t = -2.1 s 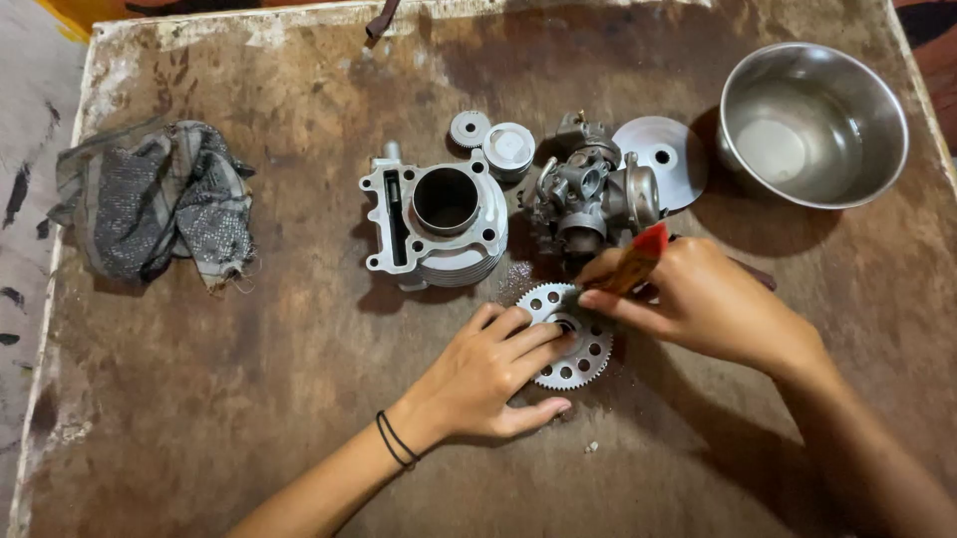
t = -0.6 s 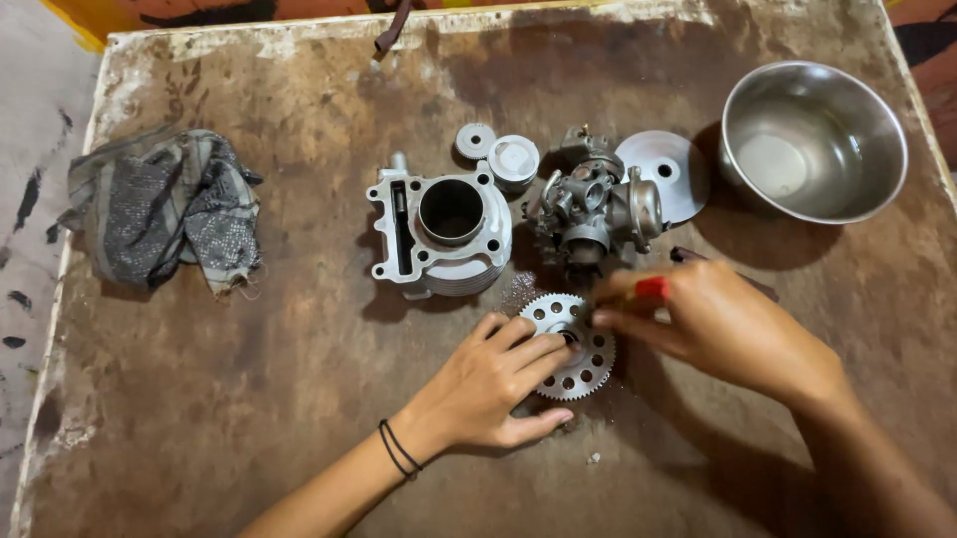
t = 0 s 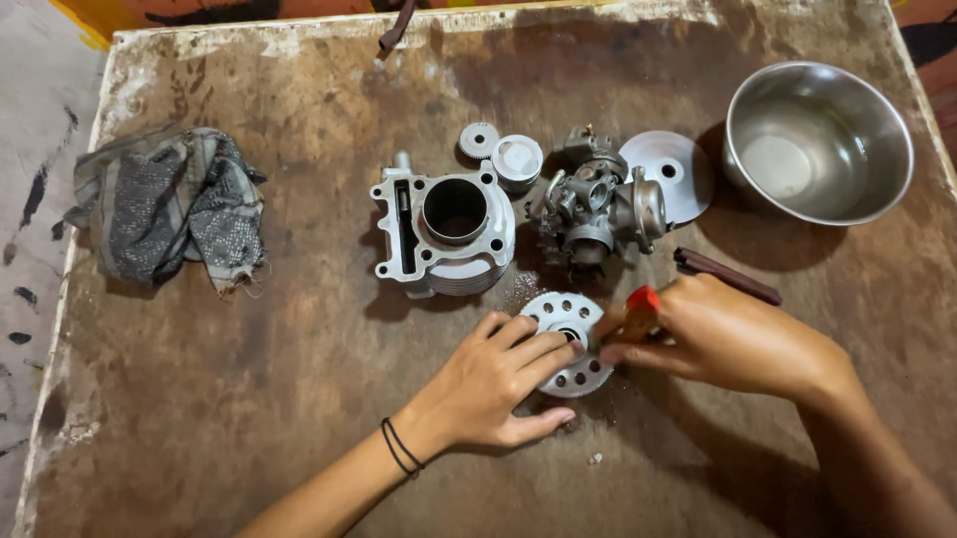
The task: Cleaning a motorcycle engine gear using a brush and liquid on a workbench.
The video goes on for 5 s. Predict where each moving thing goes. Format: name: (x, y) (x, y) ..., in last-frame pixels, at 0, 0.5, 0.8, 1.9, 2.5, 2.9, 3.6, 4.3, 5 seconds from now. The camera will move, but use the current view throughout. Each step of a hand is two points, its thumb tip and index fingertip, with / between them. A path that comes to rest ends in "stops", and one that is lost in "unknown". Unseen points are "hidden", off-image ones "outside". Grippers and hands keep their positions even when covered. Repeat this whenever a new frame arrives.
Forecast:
paintbrush with red-tipped wooden handle: (631, 324) (634, 305) (634, 338) (620, 353) (623, 306) (625, 299) (621, 306) (620, 328) (622, 324)
right hand: (605, 365)/(597, 337) (612, 340)/(608, 315) (617, 380)/(614, 357) (604, 391)/(585, 368) (597, 338)/(589, 314) (599, 332)/(590, 307) (596, 338)/(587, 312) (596, 373)/(586, 347) (598, 363)/(584, 337)

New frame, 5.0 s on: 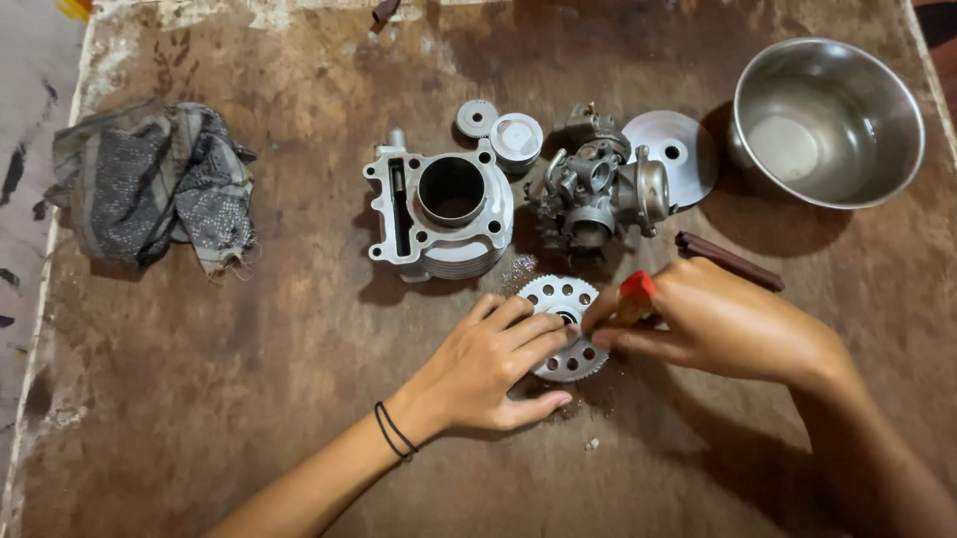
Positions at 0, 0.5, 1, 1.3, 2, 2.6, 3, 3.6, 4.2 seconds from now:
paintbrush with red-tipped wooden handle: (624, 311) (621, 306) (626, 293) (620, 307) (621, 284) (616, 290) (621, 288) (626, 261) (626, 288)
right hand: (598, 350)/(584, 324) (591, 349)/(585, 322) (595, 322)/(590, 295) (590, 341)/(585, 315) (590, 319)/(588, 303) (606, 339)/(615, 322) (596, 337)/(596, 313) (595, 284)/(592, 269) (602, 335)/(594, 309)

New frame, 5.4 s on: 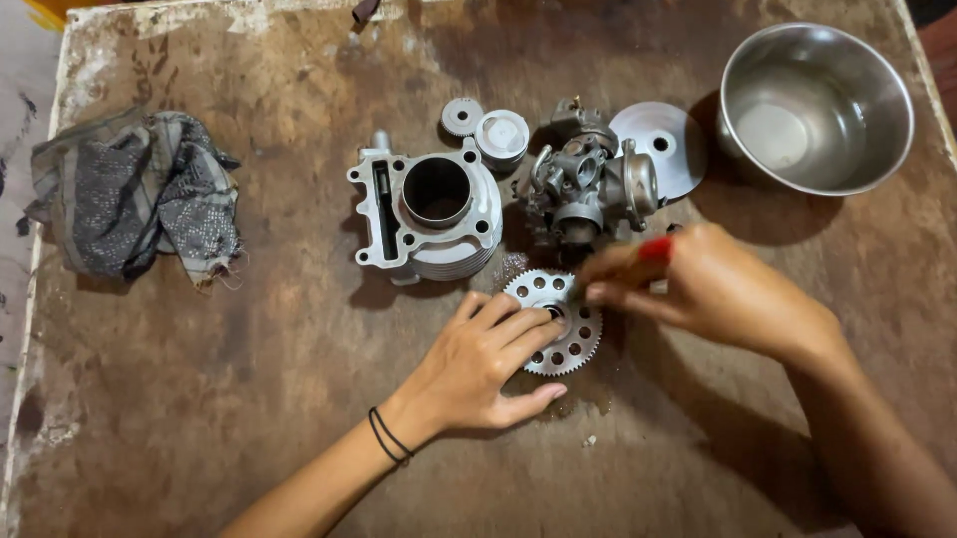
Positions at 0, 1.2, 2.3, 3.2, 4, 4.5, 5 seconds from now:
paintbrush with red-tipped wooden handle: (622, 267) (610, 284) (585, 322) (602, 298) (588, 338) (602, 290) (604, 305)
left hand: (557, 393)/(557, 326) (546, 362)/(532, 270) (549, 370)/(530, 264) (552, 373)/(530, 269) (549, 365)/(532, 265) (550, 368)/(531, 265) (546, 367)/(531, 275)
right hand: (594, 299)/(585, 276) (574, 310)/(561, 277) (565, 343)/(552, 311) (574, 328)/(555, 296) (568, 366)/(552, 340) (562, 315)/(556, 285) (586, 335)/(560, 301)

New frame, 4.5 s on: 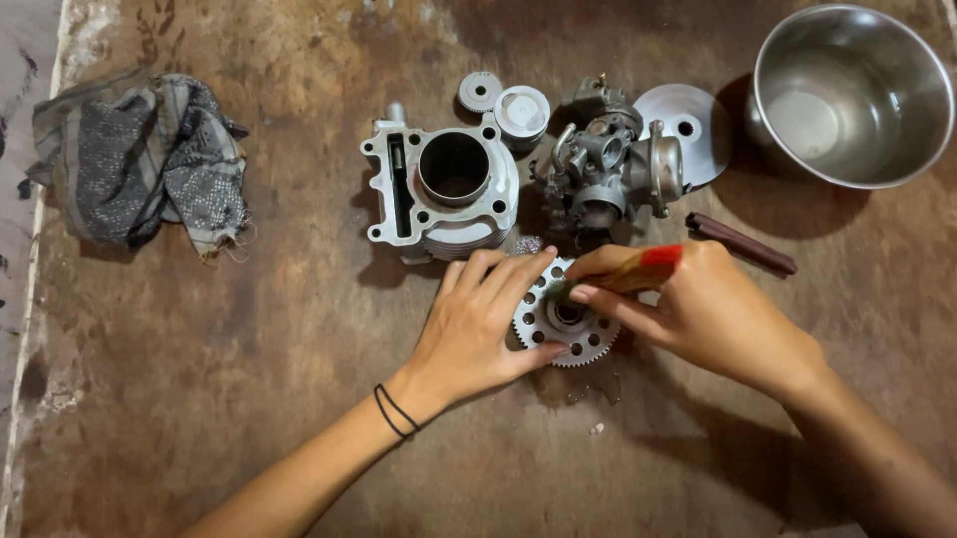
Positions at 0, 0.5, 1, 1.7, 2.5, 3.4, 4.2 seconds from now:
paintbrush with red-tipped wooden handle: (622, 276) (625, 292) (644, 265) (653, 299) (658, 297) (658, 280) (656, 312)
left hand: (562, 354)/(549, 247) (559, 353)/(548, 258) (571, 379)/(573, 322) (565, 374)/(572, 320) (569, 381)/(575, 319) stops
right hand: (579, 300)/(574, 269) (604, 322)/(578, 285) (605, 283)/(601, 265) (612, 354)/(588, 285) (630, 348)/(596, 285) (614, 332)/(602, 271) (618, 370)/(591, 320)

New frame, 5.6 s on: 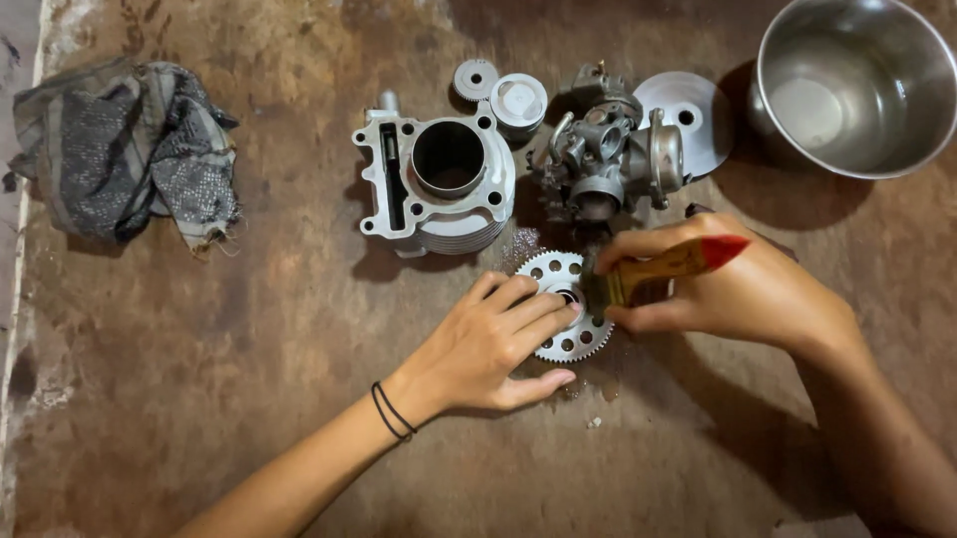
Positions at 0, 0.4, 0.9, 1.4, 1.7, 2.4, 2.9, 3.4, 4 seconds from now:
paintbrush with red-tipped wooden handle: (658, 269) (656, 273) (652, 291) (652, 305) (655, 280) (664, 253) (648, 312) (643, 319) (649, 321)
left hand: (567, 381)/(572, 310) (568, 381)/(573, 310) (567, 378)/(570, 313) (567, 379)/(570, 314) (567, 379)/(570, 313) (562, 354)/(573, 313) stops
right hand: (611, 324)/(596, 267) (613, 321)/(601, 267) (614, 340)/(590, 287) (607, 372)/(591, 318) (609, 332)/(597, 272) (607, 303)/(604, 251) (609, 366)/(584, 309) (608, 369)/(583, 319) (622, 381)/(593, 334)

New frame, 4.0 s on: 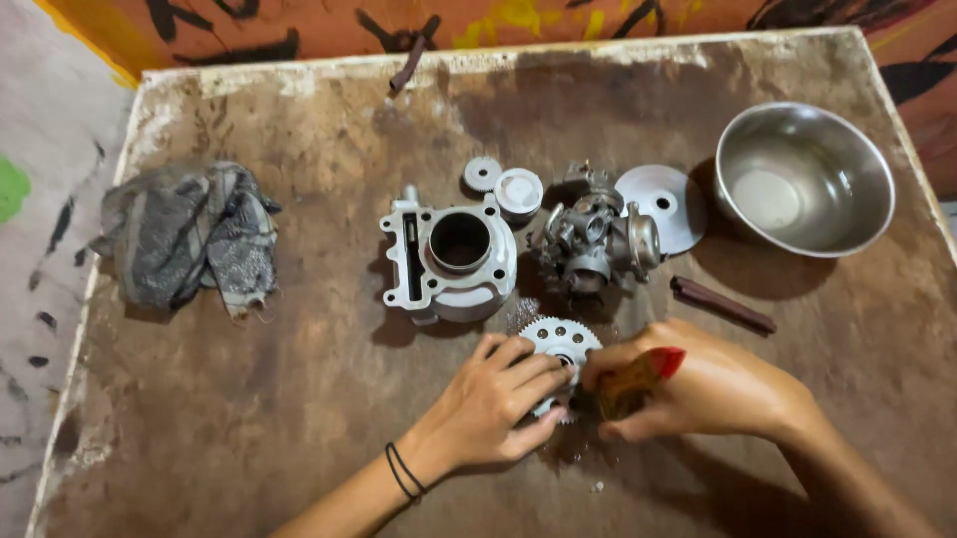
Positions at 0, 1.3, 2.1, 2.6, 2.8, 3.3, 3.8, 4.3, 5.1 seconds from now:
paintbrush with red-tipped wooden handle: (632, 380) (641, 375) (620, 396) (632, 347) (614, 398) (612, 417) (648, 397) (872, 151) (929, 128)
right hand: (611, 435)/(585, 392) (622, 428)/(599, 396) (600, 451)/(587, 421) (613, 395)/(597, 356) (597, 434)/(578, 384) (591, 466)/(580, 436) (624, 466)/(593, 417) (793, 162)/(810, 158) (883, 109)/(867, 114)

